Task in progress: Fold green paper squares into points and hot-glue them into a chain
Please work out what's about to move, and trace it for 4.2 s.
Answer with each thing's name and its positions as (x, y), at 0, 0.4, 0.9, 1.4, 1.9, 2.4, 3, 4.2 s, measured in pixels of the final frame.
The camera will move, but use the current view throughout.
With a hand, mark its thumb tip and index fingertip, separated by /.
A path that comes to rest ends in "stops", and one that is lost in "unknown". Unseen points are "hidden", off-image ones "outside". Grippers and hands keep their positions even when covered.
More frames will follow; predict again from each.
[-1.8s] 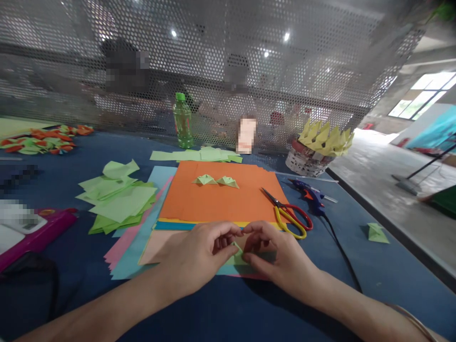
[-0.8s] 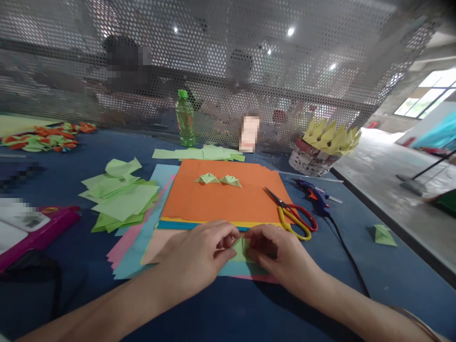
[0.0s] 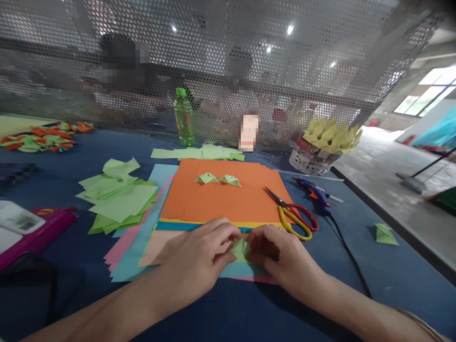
left hand: (228, 252)/(239, 245) (229, 252)/(238, 249) (228, 251)/(239, 251) (228, 252)/(237, 254) (229, 253)/(244, 248) (228, 251)/(233, 256) (234, 244)/(237, 252) (229, 247)/(241, 253)
right hand: (255, 256)/(252, 251) (255, 256)/(252, 251) (254, 256)/(253, 252) (255, 255)/(253, 253) (254, 255)/(254, 253) (260, 256)/(254, 257) (258, 254)/(247, 252) (263, 250)/(248, 261)

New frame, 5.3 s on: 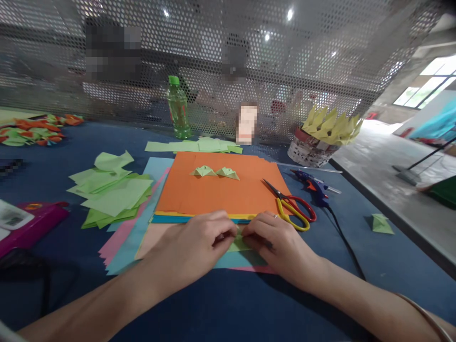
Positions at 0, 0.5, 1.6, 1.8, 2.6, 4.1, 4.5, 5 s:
left hand: (230, 236)/(233, 242) (227, 237)/(224, 249) (217, 256)/(238, 252) (218, 260)/(234, 252) (217, 262)/(223, 266) (220, 250)/(227, 256) (218, 246)/(234, 245) (242, 247)/(239, 229)
right hand: (250, 236)/(245, 242) (250, 237)/(247, 244) (255, 250)/(249, 252) (252, 254)/(248, 254) (264, 247)/(248, 240) (267, 242)/(255, 250) (250, 244)/(249, 241) (257, 249)/(252, 251)

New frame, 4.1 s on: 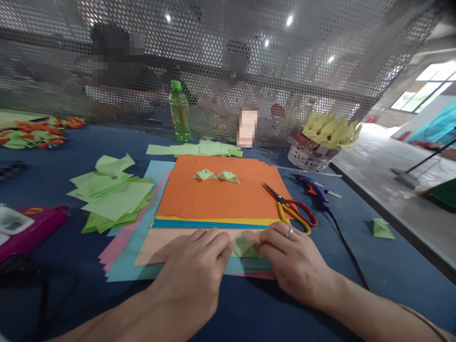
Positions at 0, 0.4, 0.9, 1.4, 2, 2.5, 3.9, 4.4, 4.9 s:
folded green paper point: (244, 247) (241, 245) (242, 249) (243, 246) (245, 248) (254, 180) (244, 172) stops
creased green paper square: (108, 183) (108, 183) (108, 183) (108, 183) (108, 183) (108, 183) (112, 182) (118, 179) (238, 235)
left hand: (221, 255)/(228, 261) (219, 251)/(235, 250) (243, 252)/(240, 234) (244, 249)/(244, 231) (243, 249)/(246, 229) (226, 224)/(227, 211) (114, 188)/(109, 177) (132, 185)/(127, 172) (226, 260)/(237, 261)
right hand: (269, 247)/(257, 255) (251, 249)/(250, 246) (258, 254)/(253, 256) (254, 259)/(248, 243) (249, 250)/(257, 258) (260, 181)/(262, 184) (251, 234)/(242, 234) (259, 236)/(248, 240) (258, 260)/(244, 243)

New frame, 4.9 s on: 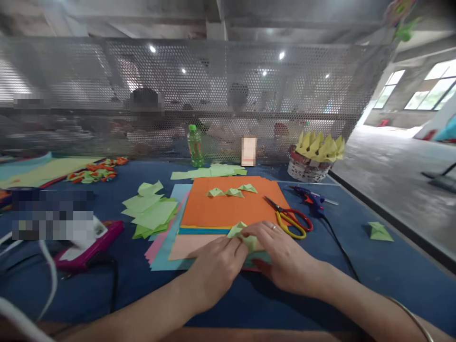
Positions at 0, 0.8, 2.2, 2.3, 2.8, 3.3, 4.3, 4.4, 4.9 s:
creased green paper square: (244, 238) (245, 251) (245, 245) (245, 245) (246, 245) (245, 240) (244, 242) stops
left hand: (234, 257)/(243, 258) (226, 263)/(241, 260) (232, 259)/(249, 254) (232, 260)/(248, 256) (235, 259)/(247, 259) (234, 245)/(241, 236) (224, 253)/(234, 263) (223, 256)/(235, 263) (223, 254)/(242, 255)
right hand: (259, 256)/(245, 240) (257, 263)/(259, 263) (258, 243)/(256, 244) (259, 243)/(257, 245) (260, 249)/(258, 242) (258, 239)/(259, 245) (254, 254)/(253, 253) (253, 251)/(254, 253) (251, 250)/(255, 253)

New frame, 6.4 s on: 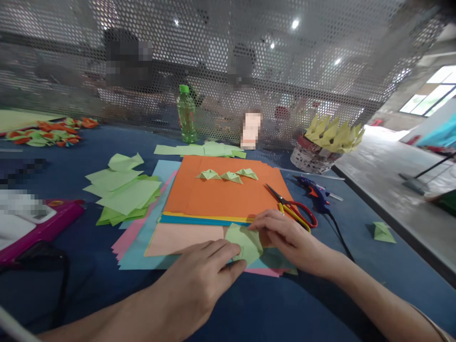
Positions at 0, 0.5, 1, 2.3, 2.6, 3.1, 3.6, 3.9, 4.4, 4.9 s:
left hand: (219, 274)/(246, 269) (219, 275)/(247, 270) (220, 258)/(243, 259) (221, 276)/(247, 273) (223, 277)/(248, 274) (221, 281)/(244, 276) (218, 276)/(249, 270) (220, 280)/(248, 272) (224, 279)/(248, 272) (222, 288)/(247, 274)
right hand: (266, 231)/(249, 232) (252, 232)/(236, 219) (257, 241)/(239, 246) (253, 259)/(242, 252) (251, 262)/(250, 258) (260, 256)/(250, 269) (260, 258)/(249, 270) (262, 259)/(249, 268) (244, 261)/(250, 255) (253, 249)/(249, 238)

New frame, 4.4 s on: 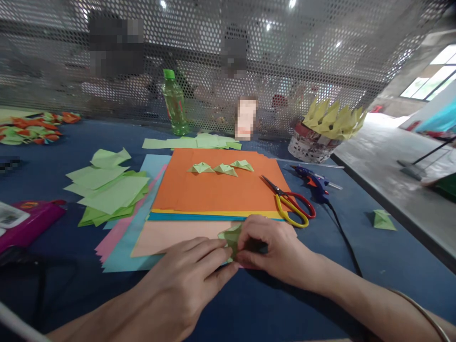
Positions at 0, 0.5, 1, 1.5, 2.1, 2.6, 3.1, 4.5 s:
creased green paper square: (232, 241) (237, 246) (238, 247) (243, 246) (239, 239) (236, 238) (237, 237) (240, 239)
left hand: (215, 278)/(242, 269) (214, 288)/(240, 270) (214, 276)/(236, 275) (216, 275)/(242, 267) (224, 283)/(249, 273) (226, 278)/(251, 271) (226, 278)/(248, 268) (235, 279)/(249, 276)
right hand: (238, 257)/(245, 250) (248, 244)/(243, 233) (260, 238)/(235, 244) (260, 242)/(254, 251) (254, 251)/(251, 253) (244, 241)/(244, 247) (250, 238)/(245, 247) (258, 252)/(247, 251)

